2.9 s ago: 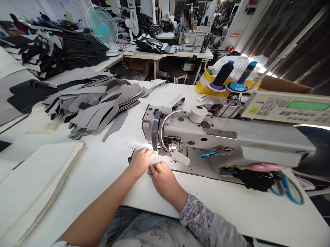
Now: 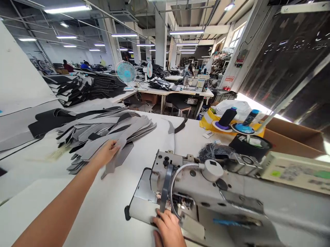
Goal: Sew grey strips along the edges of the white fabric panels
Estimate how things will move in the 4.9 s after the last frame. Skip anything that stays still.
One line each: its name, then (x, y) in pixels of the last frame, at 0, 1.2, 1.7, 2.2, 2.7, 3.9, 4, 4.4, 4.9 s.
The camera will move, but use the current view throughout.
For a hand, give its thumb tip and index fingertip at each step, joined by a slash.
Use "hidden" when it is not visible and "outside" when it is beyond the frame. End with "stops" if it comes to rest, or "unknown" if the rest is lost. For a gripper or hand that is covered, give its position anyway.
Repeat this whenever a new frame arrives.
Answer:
grey fabric strip: (123, 136) outside outside outside outside outside outside outside outside
left hand: (121, 148)/(119, 145) (156, 210)/(162, 200) (155, 200)/(161, 197) (130, 209)/(134, 197) outside unknown

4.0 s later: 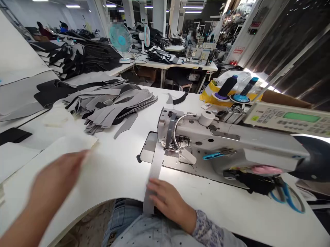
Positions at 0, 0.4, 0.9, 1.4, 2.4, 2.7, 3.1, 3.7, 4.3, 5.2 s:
grey fabric strip: (154, 173) (154, 200) (155, 198) (154, 198) (153, 196) (152, 197) (152, 194) (155, 190) (153, 190) (159, 167)
white fabric panel: hidden (142, 189) (142, 187) (144, 183) (144, 180) (144, 179) (138, 153) (140, 156) (143, 149) (149, 135)
right hand: (153, 197)/(146, 187) (158, 178)/(157, 180) (158, 178)/(154, 176) (160, 176)/(154, 174) (159, 174)/(155, 171) (158, 171)/(154, 169) (158, 169)/(155, 167) (156, 193)/(154, 189) (153, 191)/(152, 177) (153, 189)/(153, 177)

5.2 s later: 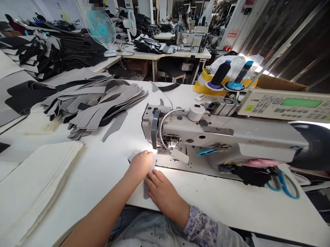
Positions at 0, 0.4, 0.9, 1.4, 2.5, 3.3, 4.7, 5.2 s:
grey fabric strip: (151, 168) (147, 178) (150, 165) (149, 166) (150, 165) (154, 156) hidden (163, 96)
white fabric panel: (134, 137) (134, 129) (134, 130) (133, 131) (133, 131) (134, 125) hidden (149, 101)
left hand: (148, 158)/(149, 163) (153, 152)/(154, 155) (148, 158)/(150, 159) (146, 159)/(154, 157) (146, 158)/(151, 158) (150, 155)/(153, 156) unknown
right hand: (146, 192)/(145, 179) (146, 184)/(146, 171) (147, 184)/(146, 175) (147, 183)/(146, 175) (147, 182)/(147, 174) (152, 168)/(151, 167) (156, 168)/(148, 166) (153, 169)/(148, 166)

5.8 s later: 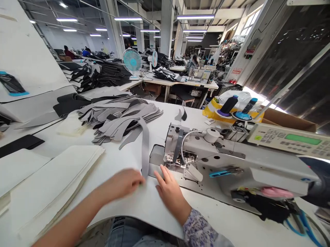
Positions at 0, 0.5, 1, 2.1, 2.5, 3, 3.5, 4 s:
grey fabric strip: (145, 145) (150, 207) (155, 210) (158, 213) (153, 201) (166, 181) stops
left hand: (136, 186)/(142, 186) (158, 177)/(161, 169) (165, 177)/(168, 169) (132, 165)/(134, 159) (159, 177)/(160, 171) (162, 135)/(165, 133) (177, 133)/(176, 128) (176, 132)/(176, 131)
right hand: (161, 182)/(154, 174) (161, 209)/(156, 198) (166, 213)/(160, 199) (168, 198)/(163, 188) (219, 194)/(216, 189) (209, 193)/(208, 189) (179, 137)/(181, 134) (181, 127)/(185, 126)

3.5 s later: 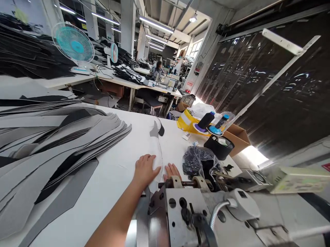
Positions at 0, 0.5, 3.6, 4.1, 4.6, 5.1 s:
grey fabric strip: (143, 223) (143, 223) hidden outside outside outside
right hand: (161, 171)/(162, 166) (164, 157)/(166, 151) unknown

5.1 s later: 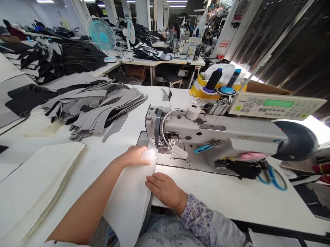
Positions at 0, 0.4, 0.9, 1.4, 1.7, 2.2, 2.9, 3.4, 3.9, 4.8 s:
grey fabric strip: (149, 204) (149, 203) (149, 203) (149, 199) (148, 197) (146, 194) (144, 199) (149, 192) (150, 183) (152, 167)
white fabric panel: (131, 192) (132, 192) (132, 189) (132, 188) (132, 185) (129, 185) (131, 158) (131, 154) (132, 149) (135, 135)
left hand: (149, 161)/(146, 155) (147, 153)/(145, 156) (148, 150)/(146, 152) unknown
right hand: (150, 186)/(145, 184) (153, 176)/(149, 174) (154, 173)/(149, 170) (154, 171)/(149, 170) (153, 171)/(149, 169) (152, 164)/(149, 162) (146, 195)/(143, 184) (150, 190)/(146, 179) (148, 196)/(146, 184) (149, 186)/(149, 179)

